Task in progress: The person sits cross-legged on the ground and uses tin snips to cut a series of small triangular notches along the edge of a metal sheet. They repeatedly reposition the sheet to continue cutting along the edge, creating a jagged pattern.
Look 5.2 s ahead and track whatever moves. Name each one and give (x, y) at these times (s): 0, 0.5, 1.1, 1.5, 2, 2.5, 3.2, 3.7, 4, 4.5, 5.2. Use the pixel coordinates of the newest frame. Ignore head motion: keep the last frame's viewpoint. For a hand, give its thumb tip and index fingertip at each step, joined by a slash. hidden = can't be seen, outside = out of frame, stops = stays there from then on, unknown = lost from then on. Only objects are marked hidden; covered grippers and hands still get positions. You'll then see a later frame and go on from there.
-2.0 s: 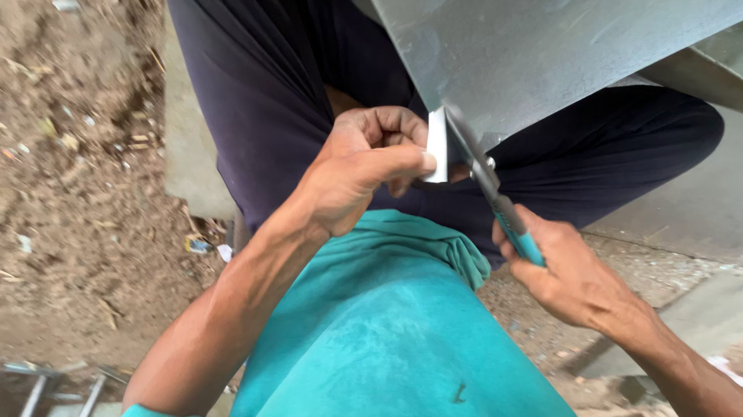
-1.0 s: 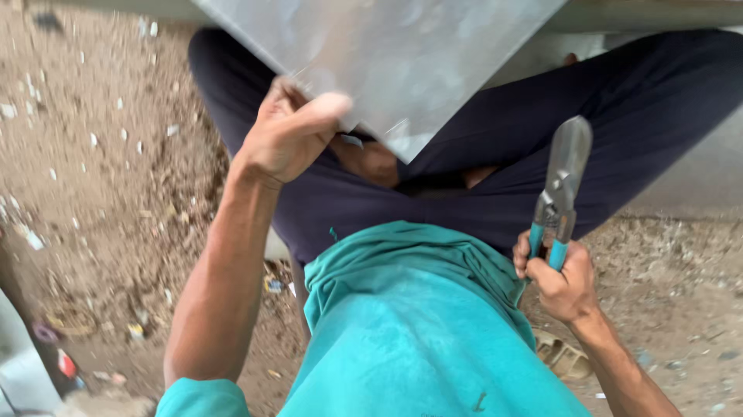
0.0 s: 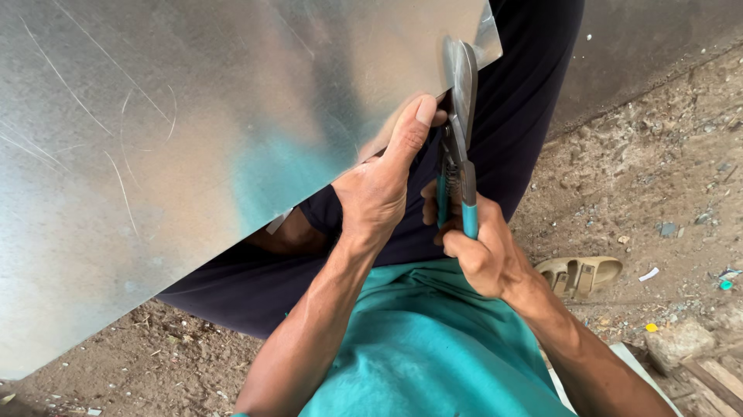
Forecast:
tin snips with teal handles: (459, 151) (461, 147) (425, 178) (426, 178) (430, 212) (433, 221) (436, 208) (438, 212) (436, 211) (463, 213) (421, 212)
notched galvanized metal sheet: (197, 110) (190, 120) (155, 119) (166, 122) (140, 146) (119, 180) (229, 184) (216, 162) (208, 162) (197, 182) (215, 186)
left hand: (423, 124)/(428, 103) (426, 125)/(432, 102) (368, 137)/(366, 126) (365, 135)/(363, 134) (382, 165)/(373, 142) (326, 272)/(278, 210) (310, 221)/(281, 199) (301, 220)/(314, 216) (318, 224)/(311, 211) (307, 255)/(267, 244) (303, 269)/(279, 250)
right hand: (454, 242)/(430, 200) (448, 231)/(437, 226) (438, 271)/(410, 219) (439, 257)/(422, 230) (441, 284)/(434, 272) (473, 277)/(466, 266) (471, 264)/(467, 260) (473, 265)/(469, 261) (474, 266)/(469, 263) (504, 273)/(494, 245) (495, 253)/(503, 249)

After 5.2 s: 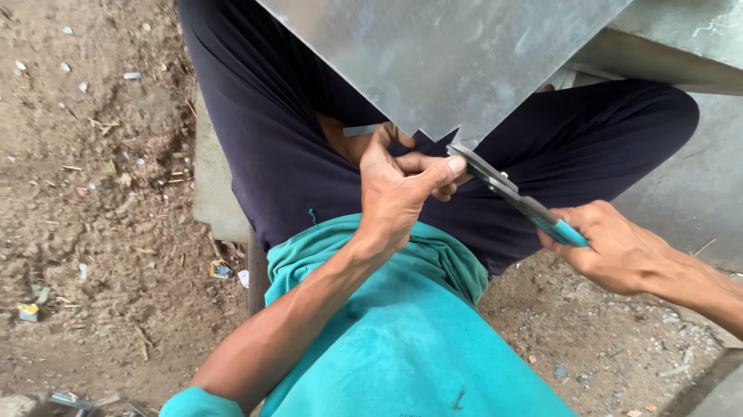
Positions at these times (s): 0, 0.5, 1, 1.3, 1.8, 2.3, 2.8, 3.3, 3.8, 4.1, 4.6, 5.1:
tin snips with teal handles: (511, 193) (521, 216) (467, 187) (454, 170) (459, 168) (490, 186) (490, 170) (503, 157) (520, 175) (528, 175) (516, 165) (496, 176)
notched galvanized metal sheet: (441, 46) outside outside outside (522, 10) (383, 33) (369, 39) (358, 16) (335, 20) (397, 25) (436, 32) (443, 34)
left hand: (453, 162)/(411, 142) (497, 136)/(496, 118) (373, 91)/(385, 85) (392, 92)/(397, 84) outside/(390, 59) (473, 108)/(478, 98) (472, 109)/(480, 96) (471, 67)/(466, 65) (476, 114)/(464, 88) (444, 88)/(448, 85) (535, 107)/(533, 100) (503, 102)/(505, 97)
right hand: (562, 249)/(563, 251) (522, 271)/(523, 270) (477, 267)/(454, 235) (455, 245)/(441, 220) (464, 232)/(453, 229) (470, 262)/(456, 214) (462, 237)/(453, 195) (515, 209)/(521, 200) (482, 238)/(472, 228) (477, 250)/(464, 215) (475, 227)/(468, 208) (455, 248)/(444, 229)

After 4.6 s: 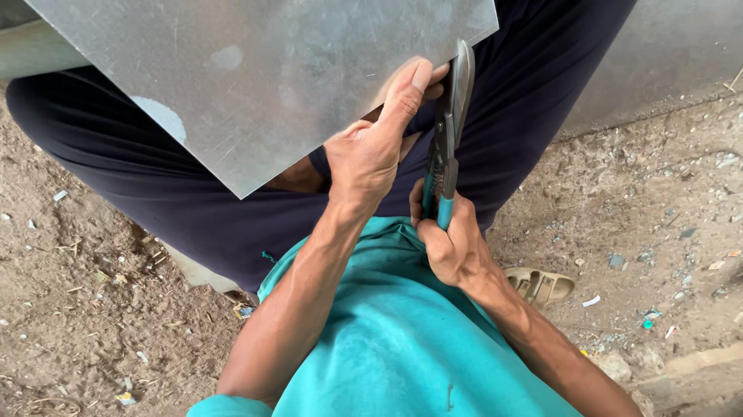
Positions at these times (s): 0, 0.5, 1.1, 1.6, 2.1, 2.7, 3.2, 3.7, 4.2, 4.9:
tin snips with teal handles: (448, 139) (422, 167) (348, 188) (369, 150) (469, 144) (388, 195) (385, 178) (477, 137) (199, 332) (251, 242)
notched galvanized metal sheet: (267, 58) (249, 72) (107, 173) (143, 154) (171, 100) (237, 111) (239, 158) outside (81, 363) (70, 339)
left hand: (420, 84)/(426, 65) (374, 104)/(383, 88) (229, 241)/(186, 193) (246, 237)/(215, 185) (303, 163)/(294, 154) (253, 196)/(256, 169) (269, 205)/(231, 217) (290, 124)/(306, 138) (177, 383)/(186, 381) (146, 309)/(114, 319)
right hand: (427, 227)/(415, 208) (416, 256)/(403, 234) (425, 253)/(381, 207) (440, 204)/(440, 191) (512, 206)/(510, 197) (457, 256)/(434, 217) (452, 237)/(444, 222) (494, 203)/(484, 194) (302, 300)/(301, 297) (336, 244)/(332, 243)

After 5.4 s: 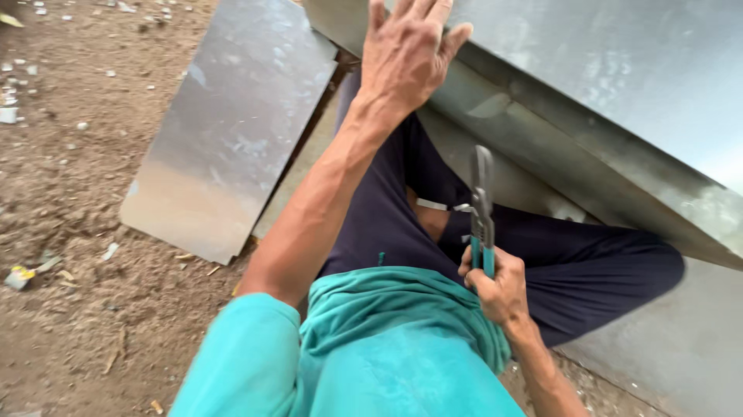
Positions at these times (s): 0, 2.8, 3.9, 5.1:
tin snips with teal handles: (482, 214) (474, 321) stops
notched galvanized metal sheet: (232, 127) hidden outside outside
scratched galvanized metal sheet: (627, 58) hidden (664, 158) (684, 191)
left hand: (465, 37)/outside outside/(652, 415) (696, 164)/(740, 127) (573, 253)/(562, 248)

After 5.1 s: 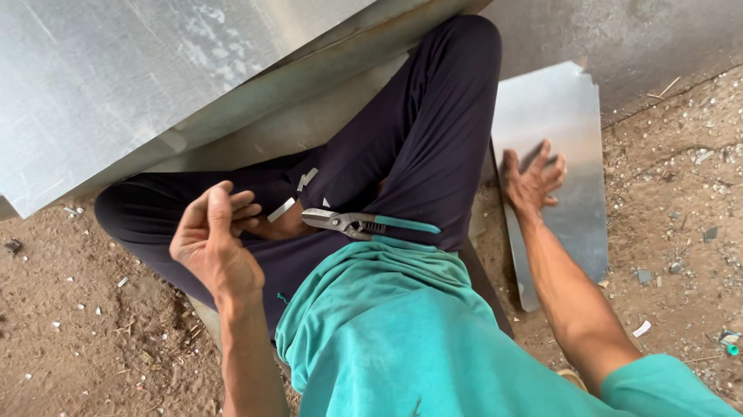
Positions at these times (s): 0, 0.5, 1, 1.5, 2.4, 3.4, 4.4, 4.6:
tin snips with teal handles: (362, 225) (375, 211) (390, 217) (363, 215) (356, 211) (361, 204) (372, 193) (375, 189)
notched galvanized metal sheet: (555, 180) (525, 181) stops
scratched galvanized metal sheet: (116, 70) (116, 70) (132, 147) (209, 107) (203, 145) (177, 183) (201, 173) (188, 174)
left hand: (220, 192)/(227, 187) (127, 179)/(148, 164) (63, 249)/(81, 240) (209, 206)/(218, 183) (161, 167)/(205, 202) (277, 171)/(284, 159) (302, 179)/(307, 167) (291, 173)/(299, 161)
right hand: (504, 155)/(546, 145) (395, 241)/(407, 210) (401, 254)/(413, 244) (376, 282)/(363, 256) (365, 269)/(362, 266) (339, 272)/(327, 232) (350, 255)/(344, 245) (350, 247)/(349, 244)

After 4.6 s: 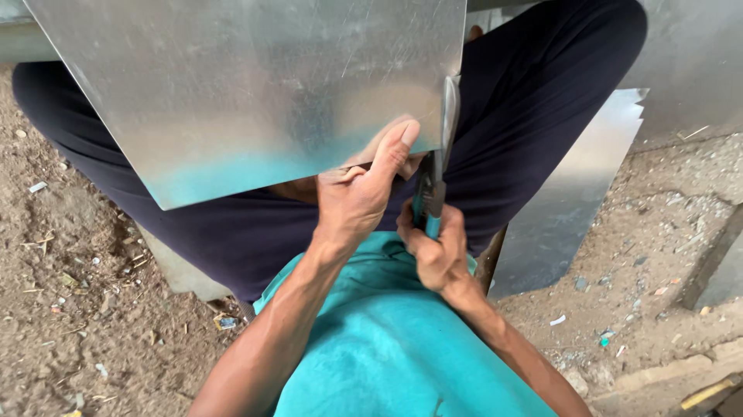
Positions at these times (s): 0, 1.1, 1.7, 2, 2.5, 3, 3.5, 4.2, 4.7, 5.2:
tin snips with teal handles: (439, 162) (386, 140) (389, 122) (375, 165) (401, 138) (469, 172) (469, 154) (481, 150) (472, 161) (415, 209)
scratched galvanized metal sheet: (261, 81) (221, 96) (216, 105) (244, 87) (273, 71) (288, 63) (309, 40) (344, 39) (334, 44) (399, 84)
left hand: (411, 134)/(415, 116) (243, 191)/(181, 135) (234, 187)/(184, 140) (270, 158)/(232, 117) (294, 153)/(256, 109) (314, 133)/(276, 108) (410, 112)/(419, 105) (465, 101)/(469, 97) (462, 104)/(458, 89) (281, 168)/(278, 150)
right hand: (413, 228)/(406, 222) (455, 212)/(414, 173) (451, 186)/(438, 169) (410, 254)/(375, 200) (430, 208)/(420, 200) (478, 245)/(462, 234) (448, 240)/(431, 198) (464, 224)/(450, 209) (459, 227)/(447, 212) (445, 277)/(420, 245)

